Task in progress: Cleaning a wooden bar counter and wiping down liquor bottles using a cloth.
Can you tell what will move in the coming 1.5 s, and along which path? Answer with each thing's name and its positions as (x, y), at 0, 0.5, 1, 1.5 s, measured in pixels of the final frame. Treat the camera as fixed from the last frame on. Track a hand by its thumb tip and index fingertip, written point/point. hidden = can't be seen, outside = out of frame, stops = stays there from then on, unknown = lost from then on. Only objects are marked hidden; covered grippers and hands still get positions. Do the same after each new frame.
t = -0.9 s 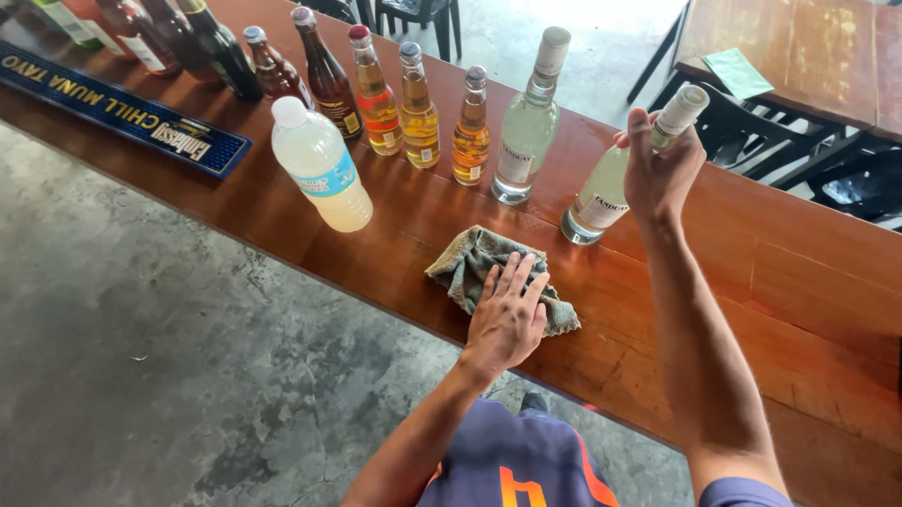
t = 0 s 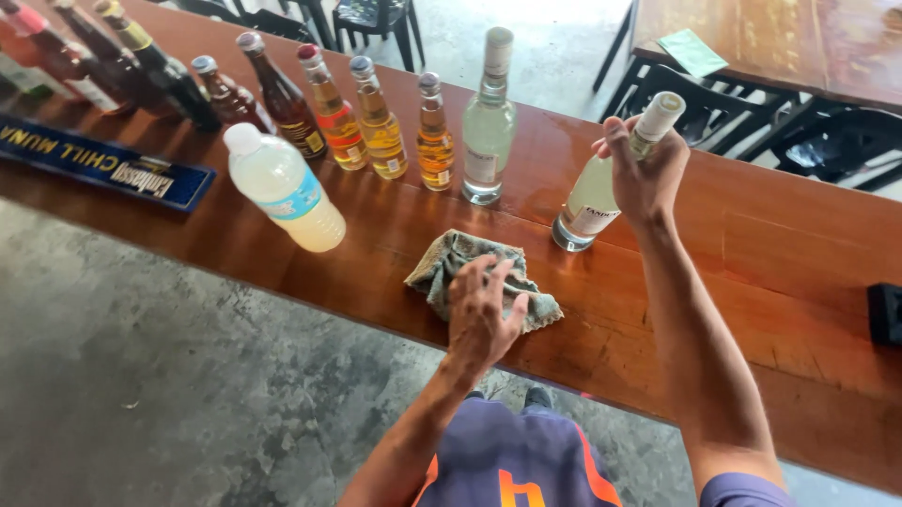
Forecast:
gray cleaning cloth: (479, 282) (506, 256) (566, 213) (680, 269)
clear liquor bottle with white cap: (606, 183) (600, 190) (617, 195) (899, 214)
left hand: (523, 296)/(511, 260) (479, 241)/(484, 221) (581, 215)/(594, 193) (714, 237)/(724, 247)
right hand: (613, 120)/(616, 139) (628, 114)/(625, 124) (637, 119)/(638, 149) outside

